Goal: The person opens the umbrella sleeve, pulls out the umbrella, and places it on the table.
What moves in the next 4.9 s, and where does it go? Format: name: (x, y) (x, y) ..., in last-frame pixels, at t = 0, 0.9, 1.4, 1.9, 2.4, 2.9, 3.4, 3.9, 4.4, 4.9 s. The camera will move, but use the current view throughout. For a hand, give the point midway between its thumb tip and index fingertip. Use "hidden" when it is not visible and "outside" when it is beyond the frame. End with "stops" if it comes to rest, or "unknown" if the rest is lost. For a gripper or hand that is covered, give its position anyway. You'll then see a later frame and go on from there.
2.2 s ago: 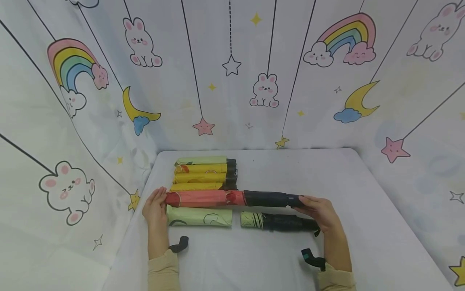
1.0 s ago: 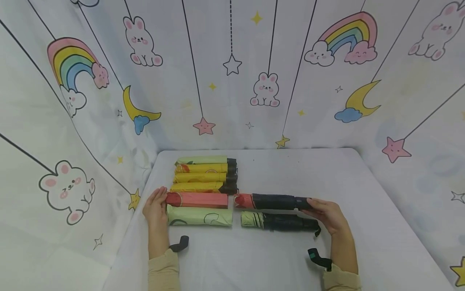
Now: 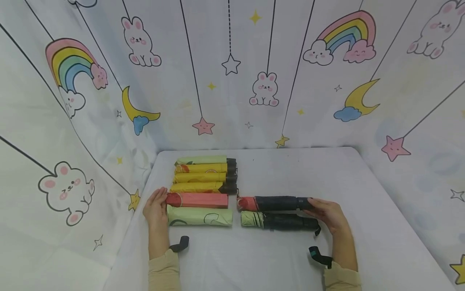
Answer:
black and red folded umbrella: (275, 204) (272, 208) (272, 210) (267, 212) stops
left hand: (163, 191) (163, 192) (163, 192) (164, 191) (165, 191) (163, 187) (165, 182) (169, 183) stops
right hand: (309, 202) (311, 202) (312, 200) (310, 192) (296, 185) (276, 182) (261, 181) (248, 182) (241, 183) (237, 185)

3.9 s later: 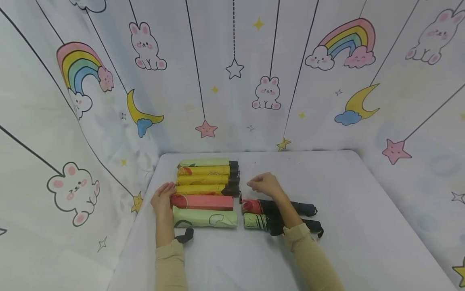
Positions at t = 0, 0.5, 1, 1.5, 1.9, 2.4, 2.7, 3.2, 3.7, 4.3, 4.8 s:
right hand: (251, 184) (243, 186) (240, 187) (238, 190) (239, 190) (235, 185) (232, 184) (231, 184) (233, 183) (235, 181) (238, 180)

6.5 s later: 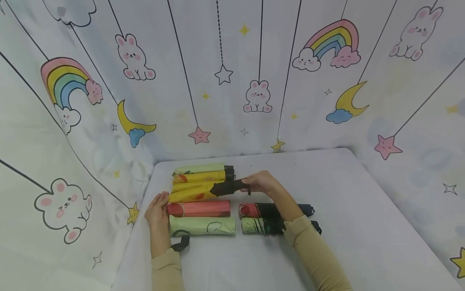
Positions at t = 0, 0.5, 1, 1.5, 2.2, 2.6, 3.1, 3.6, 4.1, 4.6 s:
black and yellow folded umbrella: (227, 188) (229, 187) (231, 187) (231, 187) (235, 187) (237, 186) (240, 187) (241, 186) (244, 186) (250, 186)
right hand: (243, 182) (245, 182) (249, 182) (250, 181) (257, 180) (261, 180) (264, 181) (267, 181) (272, 182) (279, 182)

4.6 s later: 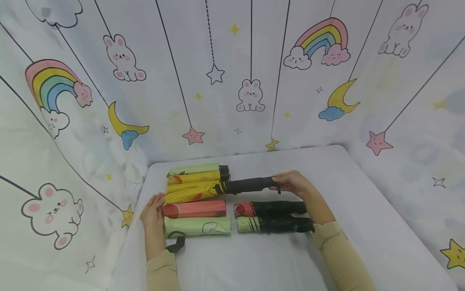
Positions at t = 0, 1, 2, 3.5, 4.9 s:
black and yellow folded umbrella: (245, 185) (259, 190) (264, 193) (276, 190) (276, 190)
right hand: (273, 181) (287, 185) (293, 189) (275, 180) (232, 184)

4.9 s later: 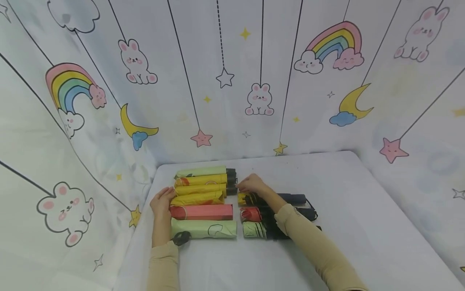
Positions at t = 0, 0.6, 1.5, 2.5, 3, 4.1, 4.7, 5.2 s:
right hand: (239, 187) (237, 186) (232, 185) (232, 181) (233, 181) (240, 179) (244, 179) (250, 178)

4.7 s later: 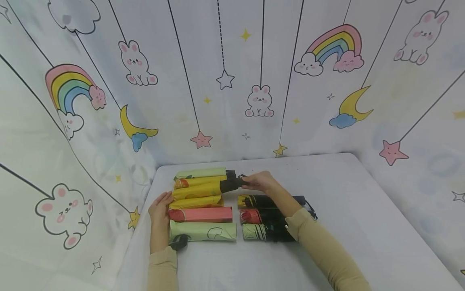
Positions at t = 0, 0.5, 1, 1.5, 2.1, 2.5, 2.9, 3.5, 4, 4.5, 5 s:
black and yellow folded umbrella: (231, 184) (234, 183) (236, 183) (238, 185) (241, 185) (243, 185) (245, 184) (249, 184) (254, 184) (261, 185) (266, 187)
right hand: (244, 180) (250, 179) (255, 179) (259, 180) (266, 179) (270, 179) (274, 178) (281, 179) (288, 180) (294, 182) (298, 183)

